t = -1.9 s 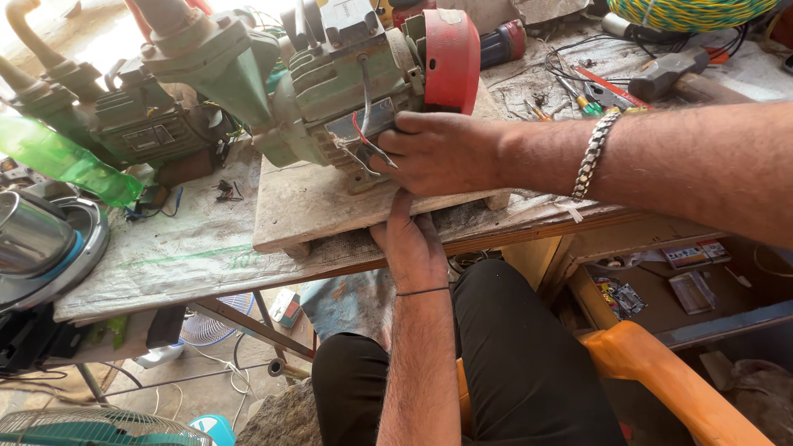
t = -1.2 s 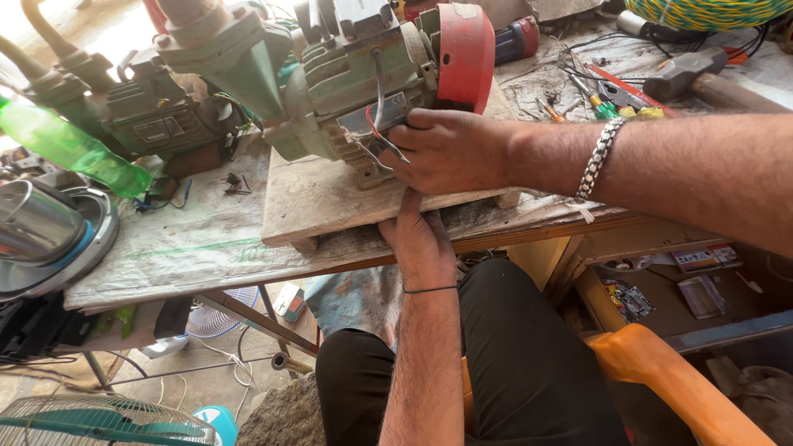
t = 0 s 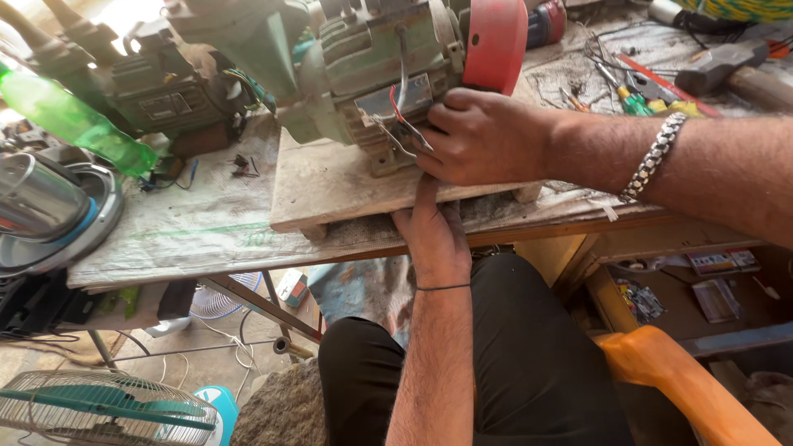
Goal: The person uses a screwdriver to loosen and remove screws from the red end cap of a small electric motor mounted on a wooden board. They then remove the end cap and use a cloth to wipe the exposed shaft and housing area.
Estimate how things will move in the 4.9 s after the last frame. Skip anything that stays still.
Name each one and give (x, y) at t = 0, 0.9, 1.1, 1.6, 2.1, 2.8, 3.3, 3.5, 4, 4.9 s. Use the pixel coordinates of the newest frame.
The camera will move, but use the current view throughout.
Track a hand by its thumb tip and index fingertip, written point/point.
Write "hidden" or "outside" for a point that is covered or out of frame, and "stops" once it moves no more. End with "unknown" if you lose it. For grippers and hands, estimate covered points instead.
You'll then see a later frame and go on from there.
rusty bolt: hidden hidden hidden hidden (444, 213) (587, 104) (552, 129) (562, 130) stops
small metal washer: hidden hidden hidden (545, 120) (562, 113) (593, 99) (609, 318) (616, 413) (616, 413) hidden
left hand: (431, 174)/(407, 159) (400, 175)/(417, 151) (390, 176)/(409, 150) (426, 216)/(422, 198) (433, 214)/(433, 212) (561, 112)/(553, 105) (483, 139)/(470, 120) (478, 153)/(463, 136) (479, 144)/(448, 124) (491, 132)/(448, 111)
right hand: (444, 152)/(441, 143) (430, 142)/(444, 137) (461, 137)/(480, 132) (537, 121)/(541, 118) (545, 132)/(550, 121) (579, 104)/(560, 101) (543, 121)/(547, 112) (567, 111)/(570, 93) (573, 134)/(577, 125) (568, 409)/(564, 410)

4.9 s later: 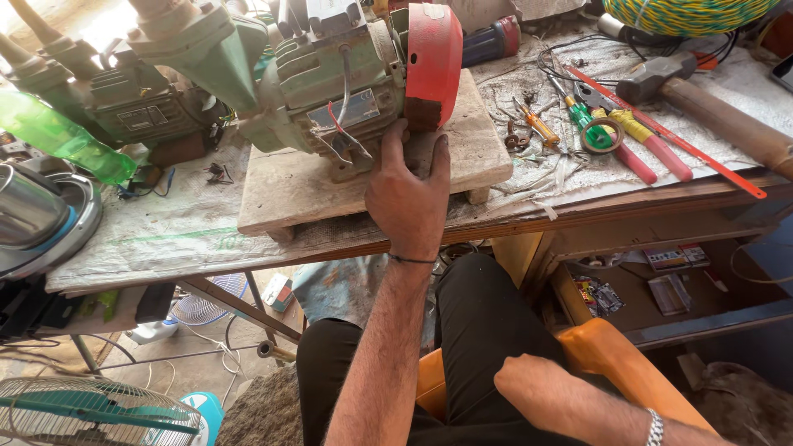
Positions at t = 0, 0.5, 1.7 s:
left hand: (444, 140)/(404, 120) (454, 146)/(414, 122) (406, 90)/outside
right hand: (534, 400)/(530, 402) (536, 158)/(546, 139) (433, 85)/(439, 11)

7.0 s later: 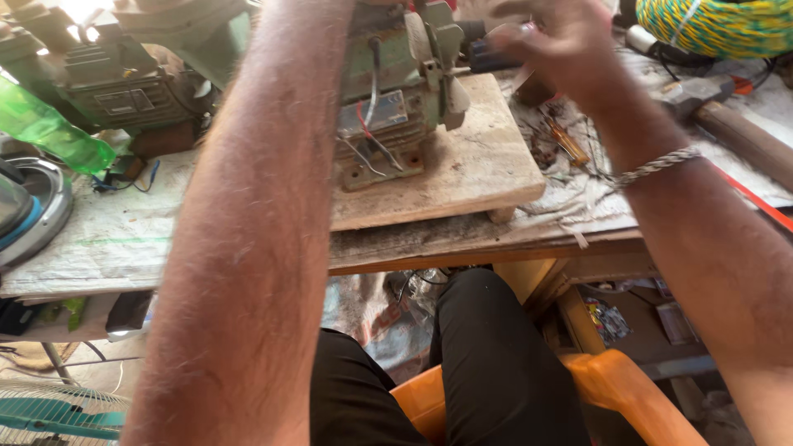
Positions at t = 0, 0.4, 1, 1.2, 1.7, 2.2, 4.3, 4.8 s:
red motor end cap: (545, 77) (613, 73) stops
grey-green motor cooling fan: (446, 62) (440, 66) (432, 69) (430, 68) (433, 68) (433, 67) hidden (443, 71)
right hand: (495, 49)/(504, 1) (446, 75)/(440, 12) outside/(442, 23) (491, 3)/(454, 65) (453, 31)/(445, 73) outside/(452, 79) unknown

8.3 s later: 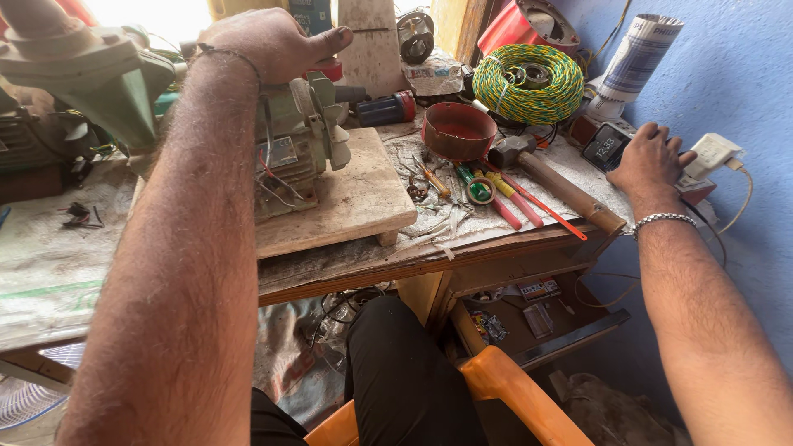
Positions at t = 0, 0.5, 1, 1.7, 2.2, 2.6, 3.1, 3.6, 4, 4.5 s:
left hand: (351, 40)/(304, 67) (349, 70)/(296, 77) (341, 64)/(298, 70) (342, 54)/(298, 71) (342, 56)/(296, 70) (344, 56)/(300, 70) (342, 60)/(299, 69) (338, 87)/(303, 70) (338, 83)/(304, 73) (343, 95)/(304, 72)
right hand: (602, 180)/(657, 122) (474, 97)/(500, 66) (352, 94)/(313, 105) (375, 81)/(338, 138) (351, 99)/(325, 95) (365, 101)/(331, 88) (351, 111)/(327, 97) (344, 111)/(325, 94) (342, 121)/(342, 139) (327, 136)/(324, 114)

